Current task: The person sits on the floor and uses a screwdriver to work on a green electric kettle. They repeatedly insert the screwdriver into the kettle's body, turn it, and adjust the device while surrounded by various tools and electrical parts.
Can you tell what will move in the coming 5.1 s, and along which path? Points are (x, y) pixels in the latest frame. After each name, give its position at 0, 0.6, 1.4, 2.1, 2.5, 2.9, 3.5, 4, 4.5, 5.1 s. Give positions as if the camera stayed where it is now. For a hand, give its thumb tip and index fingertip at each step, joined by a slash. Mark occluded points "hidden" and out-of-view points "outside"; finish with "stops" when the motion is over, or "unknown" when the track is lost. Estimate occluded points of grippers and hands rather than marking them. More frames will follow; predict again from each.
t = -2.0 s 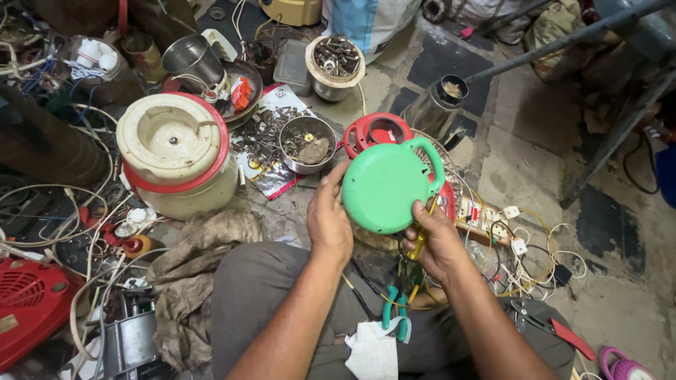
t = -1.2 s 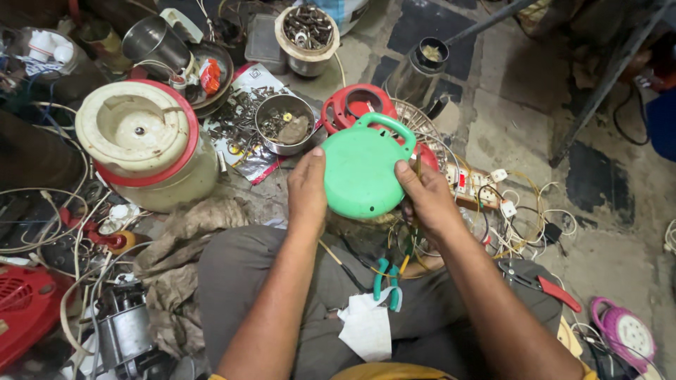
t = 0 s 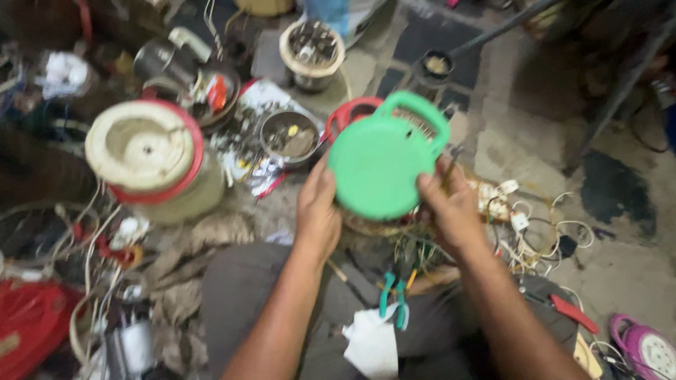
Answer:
green round cable reel with handle: (382, 165) (356, 166) (284, 183) (400, 264) (336, 201) (306, 217) (363, 213) (599, 143) (565, 155) (630, 165)
yellow-handled screwdriver: (448, 173) (372, 244) (417, 243) (398, 266) (388, 277) (460, 303) (656, 362) hidden hidden (594, 221)
left hand: (328, 168)/(338, 146) (316, 213)/(309, 168) (234, 197)/(232, 172) (398, 326)/(433, 310) (288, 210)/(285, 182) (251, 236)/(261, 203) (324, 216)/(332, 191) (527, 134)/(535, 135) (487, 158)/(481, 154) (525, 107)/(535, 102)
right hand: (421, 175)/(429, 151) (374, 212)/(362, 199) (423, 202)/(413, 190) (388, 218)/(358, 209) (394, 225)/(384, 217) (477, 249)/(467, 237) outside (574, 168)/(597, 156) (552, 175)/(572, 166) (625, 188)/(619, 190)

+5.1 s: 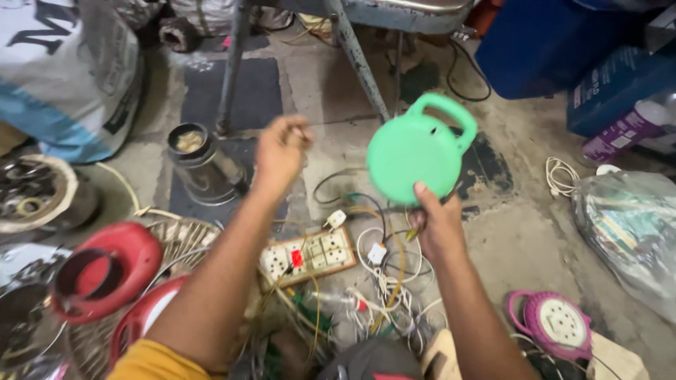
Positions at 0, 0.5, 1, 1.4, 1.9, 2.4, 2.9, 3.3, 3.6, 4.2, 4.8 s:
green round cable reel with handle: (416, 156) (413, 187) (281, 341) outside (259, 373) (263, 374) (253, 376) (254, 373) (255, 374) (258, 372) (162, 372)
yellow-handled screwdriver: (413, 232) (435, 290) (348, 333) outside outside outside outside outside outside (345, 313) hidden
left hand: (300, 133)/(306, 123) (291, 193)/(295, 161) (278, 345)/(248, 286) outside/(244, 324) outside/(237, 320) outside/(237, 325) outside/(229, 326) outside/(229, 324) outside/(233, 328) (251, 375)/(228, 324) outside/(106, 335)
right hand: (420, 186)/(423, 184) (454, 228)/(442, 227) (356, 352)/(348, 306) outside outside/(270, 368) outside outside outside outside/(251, 378) (345, 316)/(338, 300) (416, 307)/(409, 297)

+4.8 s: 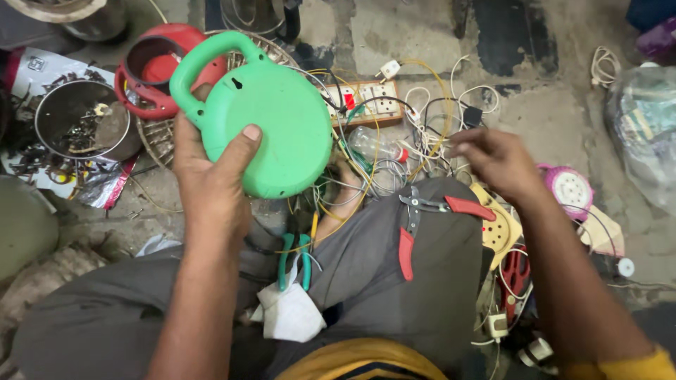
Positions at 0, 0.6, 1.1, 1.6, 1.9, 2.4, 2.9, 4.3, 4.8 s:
green round cable reel with handle: (264, 127) (267, 114) (261, 108) (283, 95) (297, 111) (299, 133) (300, 136) (269, 122) (272, 113)
yellow-handled screwdriver: hidden hidden hidden hidden (361, 79) (370, 117) (379, 139) (342, 114) (343, 138)
left hand: (253, 128)/(211, 83) (253, 115)/(217, 72) (233, 98)/(216, 60) (251, 91)/(231, 59) (221, 109)/(240, 84) (218, 137)/(240, 110) (223, 136)/(239, 109) (204, 141)/(214, 118) (177, 100)/(199, 81)
right hand: (459, 153)/(451, 147) (390, 174)/(380, 170) (422, 90)/(429, 85) (405, 51)/(403, 36) (322, 128)/(348, 83) (323, 144)/(357, 107) (338, 129)/(358, 122) (299, 68)/(296, 79) (333, 98)/(316, 83)

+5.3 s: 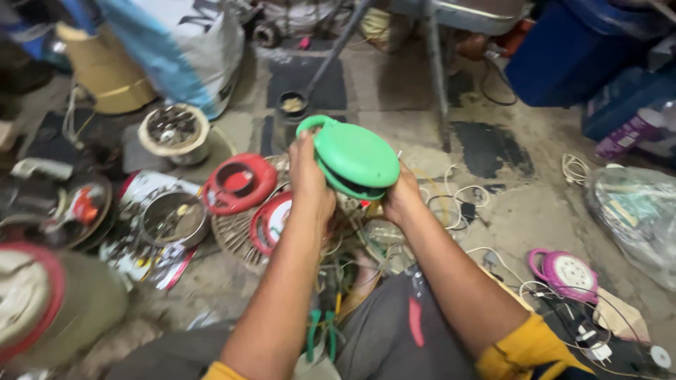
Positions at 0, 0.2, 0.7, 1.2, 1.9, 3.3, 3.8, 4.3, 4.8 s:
green round cable reel with handle: (355, 158) (387, 129) (380, 137) (375, 128) (351, 207) (329, 220) (330, 229) (335, 230) (393, 187)
yellow-handled screwdriver: hidden hidden hidden (411, 172) hidden (405, 198) (406, 215) (406, 230) (407, 245)
white cloth: (315, 369) (315, 369) (315, 369) (315, 369) (315, 369) (315, 369) (315, 369) (315, 369) outside
left hand: (303, 136)/(312, 130) (362, 91)/(358, 97) (357, 103)/(356, 112) (360, 122)/(350, 112) (315, 206)/(330, 181) (294, 214)/(306, 196) (310, 230)/(311, 206) (313, 225)/(285, 201) outside
right hand: (384, 155)/(377, 152) (405, 140)/(394, 139) (396, 147)/(392, 144) (411, 125)/(399, 139) (385, 207)/(377, 191) (378, 191)/(376, 189) (364, 216)/(358, 219) (371, 207)/(372, 221) (430, 188)/(409, 172)

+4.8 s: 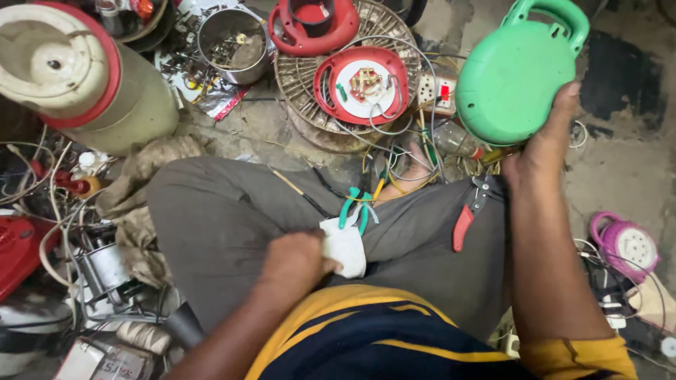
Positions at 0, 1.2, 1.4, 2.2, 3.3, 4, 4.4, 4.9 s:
green round cable reel with handle: (515, 80) (486, 105) (487, 93) (364, 102) (367, 122) (460, 87) (426, 103) (405, 101)
yellow-handled screwdriver: (494, 155) hidden hidden (461, 199) (544, 123) (550, 93) stops
white cloth: (343, 248) (491, 273) (532, 280) (327, 221) stops
left hand: (324, 251)/(323, 248) (426, 183)/(447, 144) (378, 197)/(393, 160) (351, 124)/(347, 102) (369, 138)/(359, 114) (453, 151)/(427, 95) (380, 99)/(405, 64) (371, 101)/(401, 62)
right hand: (574, 92)/(543, 68) (536, 103)/(524, 109) (536, 95)/(512, 103) (453, 145)/(442, 149) (537, 89)/(551, 81) (418, 134)/(526, 40) (397, 149)/(481, 47) (373, 166)/(463, 47)

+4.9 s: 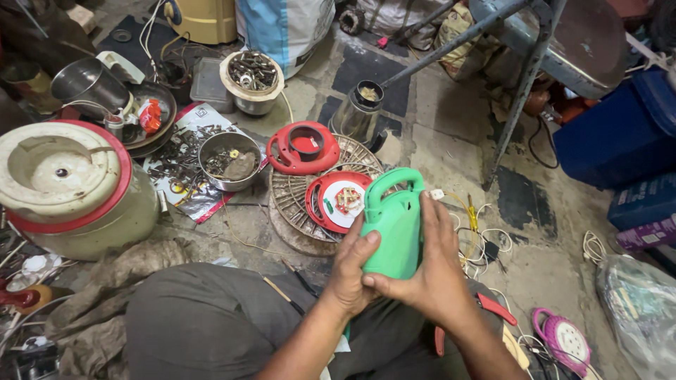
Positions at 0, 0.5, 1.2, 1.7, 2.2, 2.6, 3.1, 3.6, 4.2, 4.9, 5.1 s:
green round cable reel with handle: (394, 230) (399, 252) (401, 247) (392, 229) (397, 233) (398, 231) (400, 229) (400, 228) (398, 230) (385, 233) (386, 237)
left hand: (374, 233)/(386, 200) (350, 228)/(383, 225) (359, 196)/(386, 195) (364, 205)/(383, 201) (355, 205)/(371, 195) (355, 205)/(371, 195) (355, 207)/(374, 195) (356, 208)/(376, 198) (353, 204)/(364, 198) (341, 194)/(354, 185) (343, 195)/(353, 185)
right hand: (368, 283)/(431, 193) (441, 193)/(415, 194) (435, 193)/(420, 193) (376, 272)/(418, 182) (380, 289)/(432, 204) (376, 281)/(428, 202) (377, 281)/(428, 203) (376, 279)/(428, 204) (408, 252)/(449, 213) (439, 246)/(439, 224) (452, 243)/(452, 231)

